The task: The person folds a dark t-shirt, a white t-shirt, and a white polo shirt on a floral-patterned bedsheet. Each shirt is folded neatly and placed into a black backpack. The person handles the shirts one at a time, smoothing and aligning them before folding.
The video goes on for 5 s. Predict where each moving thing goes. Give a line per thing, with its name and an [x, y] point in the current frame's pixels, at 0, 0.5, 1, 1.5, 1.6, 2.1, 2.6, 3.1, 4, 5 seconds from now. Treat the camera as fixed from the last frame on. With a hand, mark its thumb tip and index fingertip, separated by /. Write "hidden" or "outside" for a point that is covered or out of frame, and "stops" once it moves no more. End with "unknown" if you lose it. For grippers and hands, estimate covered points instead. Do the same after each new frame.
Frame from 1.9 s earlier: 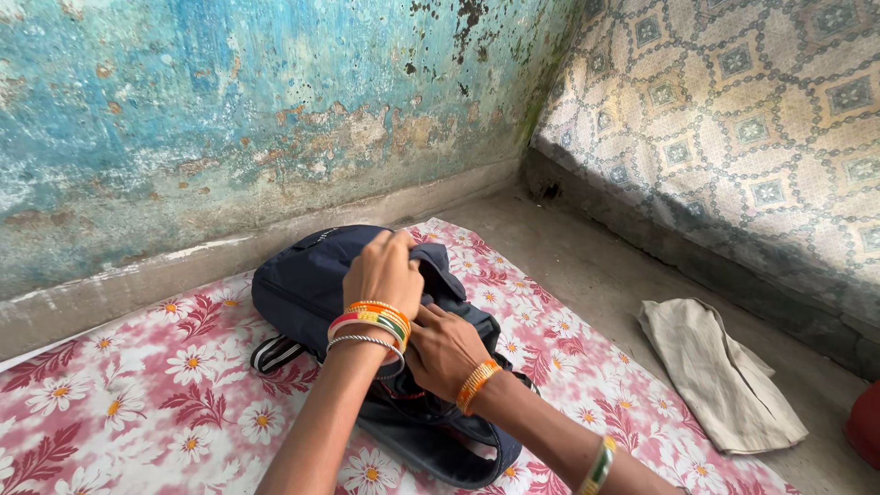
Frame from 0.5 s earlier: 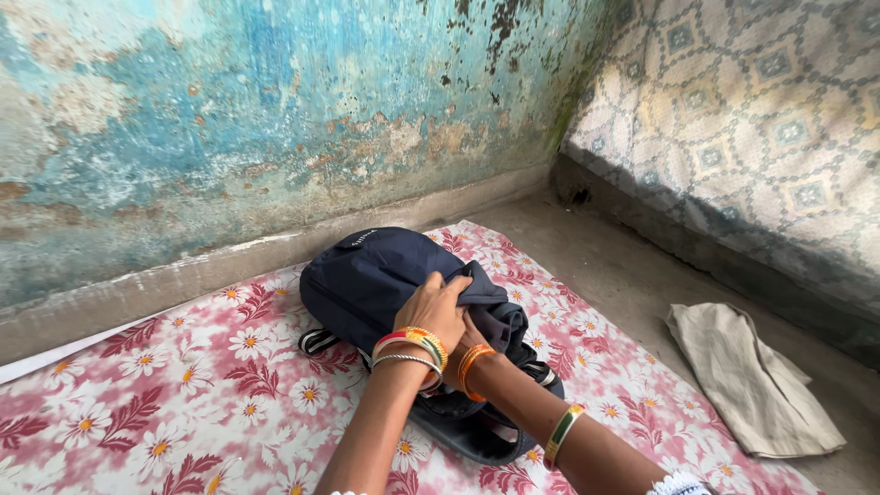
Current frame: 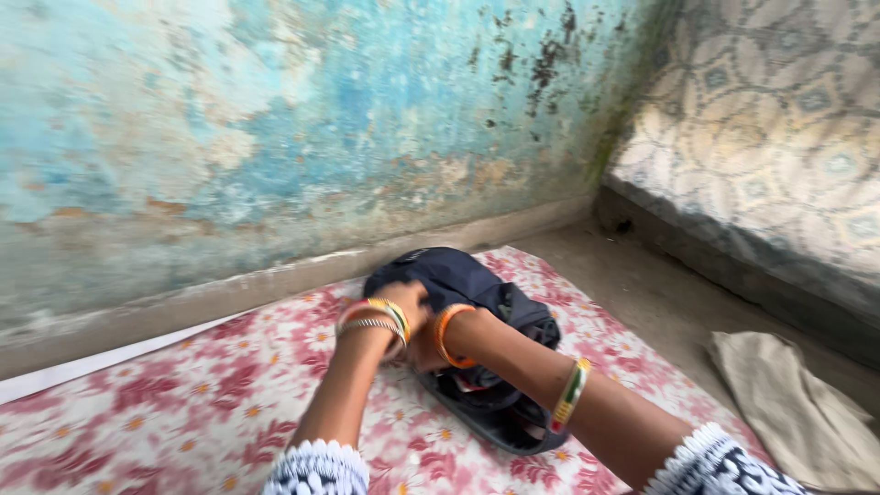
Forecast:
left hand: [429, 308]/[425, 294] [151, 242]/[111, 219] outside outside outside outside outside outside outside outside
right hand: [422, 365]/[424, 356] [202, 357]/[151, 302] outside outside outside outside outside outside outside [67, 351]/[88, 368]

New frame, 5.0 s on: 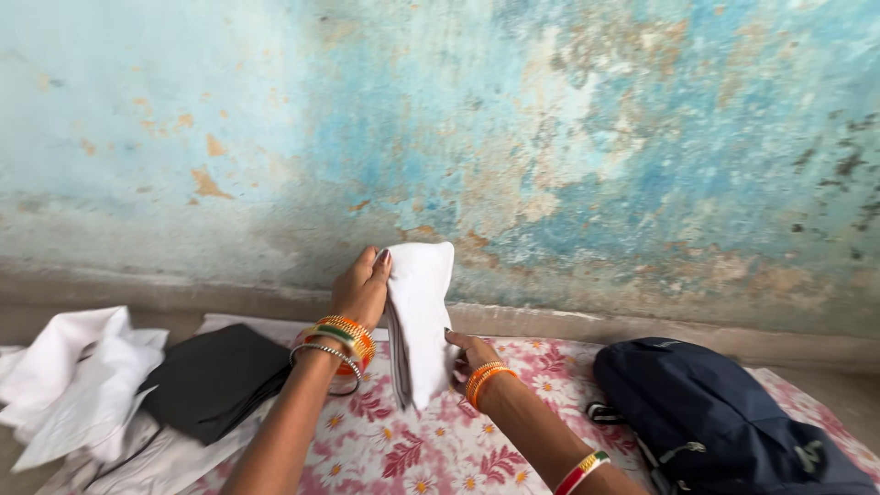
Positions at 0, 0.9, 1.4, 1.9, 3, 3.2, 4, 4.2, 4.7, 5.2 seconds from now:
white t-shirt: [419, 319] [461, 291] [467, 314] [434, 283] [412, 142] [413, 117] [411, 168] [399, 199] [396, 223] [393, 178]
left hand: [387, 255]/[387, 274] [396, 198]/[386, 162] [395, 54]/[371, 45] [327, 54]/[293, 59] outside outside outside outside [195, 29]/[211, 12] outside
right hand: [451, 329]/[455, 345] [454, 193]/[454, 175] [474, 98]/[465, 101] [506, 100]/[482, 81] outside outside outside outside outside/[501, 36] outside

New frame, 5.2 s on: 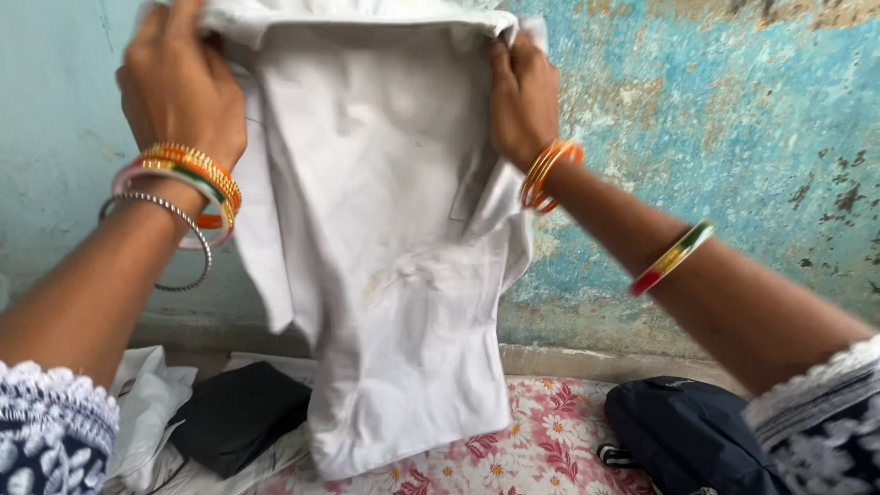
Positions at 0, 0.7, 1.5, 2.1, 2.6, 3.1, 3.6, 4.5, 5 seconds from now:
white t-shirt: [392, 241] [352, 319] [322, 352] [212, 217] [238, 372] [346, 430] [349, 476] [377, 459] [389, 463]
left hand: [200, 46]/[207, 8] [260, 149]/[251, 153] [174, 228]/[172, 235] outside [178, 316]/[123, 347] [528, 404]/[516, 415] [474, 441]/[464, 443] outside outside
right hand: [502, 44]/[495, 71] [487, 127]/[485, 129] [471, 186]/[463, 184] [342, 101]/[331, 100] [378, 205]/[372, 213] [535, 258]/[531, 262] [512, 395]/[504, 401] outside/[535, 492] outside

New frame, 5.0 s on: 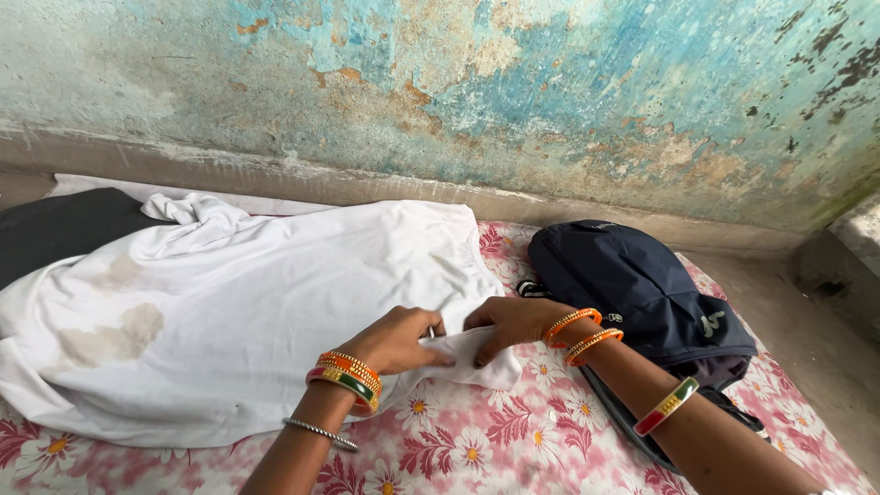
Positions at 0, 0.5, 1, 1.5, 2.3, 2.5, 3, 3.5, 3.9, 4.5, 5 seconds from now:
white t-shirt: [261, 316] [262, 313] [245, 313] [268, 316] [289, 323] [294, 330] [292, 331] stops
left hand: [446, 370]/[435, 345] [428, 367]/[415, 347] [375, 279]/[354, 250] [378, 341]/[348, 343] [394, 378]/[377, 380] [407, 395]/[385, 393] [408, 346]/[389, 326] [410, 329]/[387, 312] [413, 339]/[396, 323] [414, 331]/[403, 316] [405, 317]/[398, 298]
right hand: [482, 370]/[469, 349] [481, 315]/[474, 308] [454, 258]/[462, 237] [479, 335]/[496, 330] [533, 381]/[535, 374] [550, 398]/[551, 391] [489, 354]/[487, 331] [499, 309]/[501, 301] [463, 325]/[470, 312] [460, 330]/[468, 314] [478, 309]/[488, 292]

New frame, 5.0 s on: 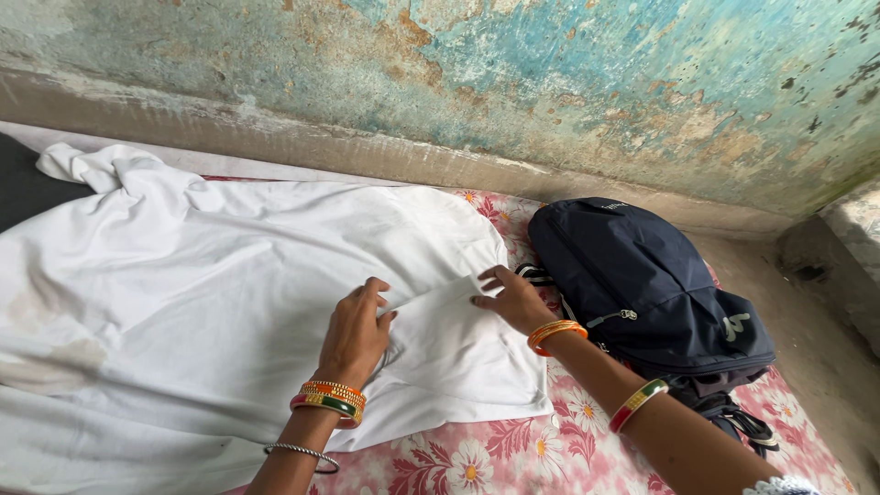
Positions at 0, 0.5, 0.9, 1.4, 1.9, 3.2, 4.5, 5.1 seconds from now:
white t-shirt: [247, 330] [251, 320] [243, 311] [224, 312] [220, 308] [227, 320] [223, 313] [227, 303]
left hand: [391, 313]/[384, 289] [397, 329]/[388, 302] [354, 280]/[338, 246] [335, 276]/[319, 234] [339, 279]/[337, 247] [346, 269]/[339, 245] [369, 262]/[359, 239] [363, 151]/[353, 142]
right hand: [474, 301]/[485, 282] [455, 350]/[446, 323] [431, 271]/[432, 255] [421, 245]/[415, 231] [412, 306]/[410, 309] [402, 286]/[388, 258] [376, 272]/[359, 225] [456, 171]/[462, 172]

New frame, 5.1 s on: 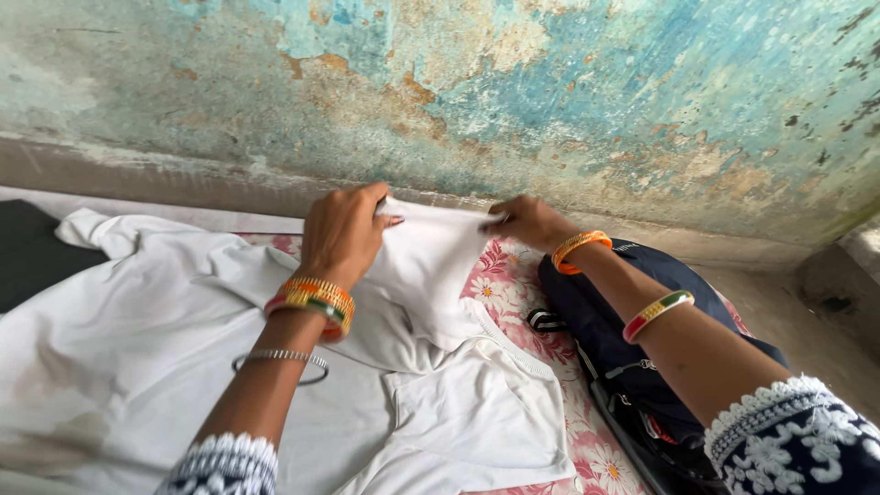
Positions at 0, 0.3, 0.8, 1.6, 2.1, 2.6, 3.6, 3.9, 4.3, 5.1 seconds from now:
white t-shirt: [261, 374] [268, 355] [267, 361] [261, 388] [265, 376] [262, 365] [273, 355] [282, 346] [280, 346] [263, 364]
left hand: [392, 216]/[381, 209] [412, 173]/[401, 169] [412, 202]/[403, 207] [400, 351]/[393, 333] [398, 364]/[382, 330] [337, 295]/[350, 267] [371, 278]/[364, 260] [354, 268]/[351, 254] [401, 284]/[401, 268] [315, 276]/[308, 245]
right hand: [479, 228]/[483, 227] [513, 154]/[502, 151] [497, 178]/[485, 174] [474, 315]/[471, 307] [437, 374]/[435, 337] [420, 330]/[429, 294] [423, 325]/[427, 291] [429, 322]/[441, 288] [432, 321]/[442, 289] [434, 326]/[430, 294]

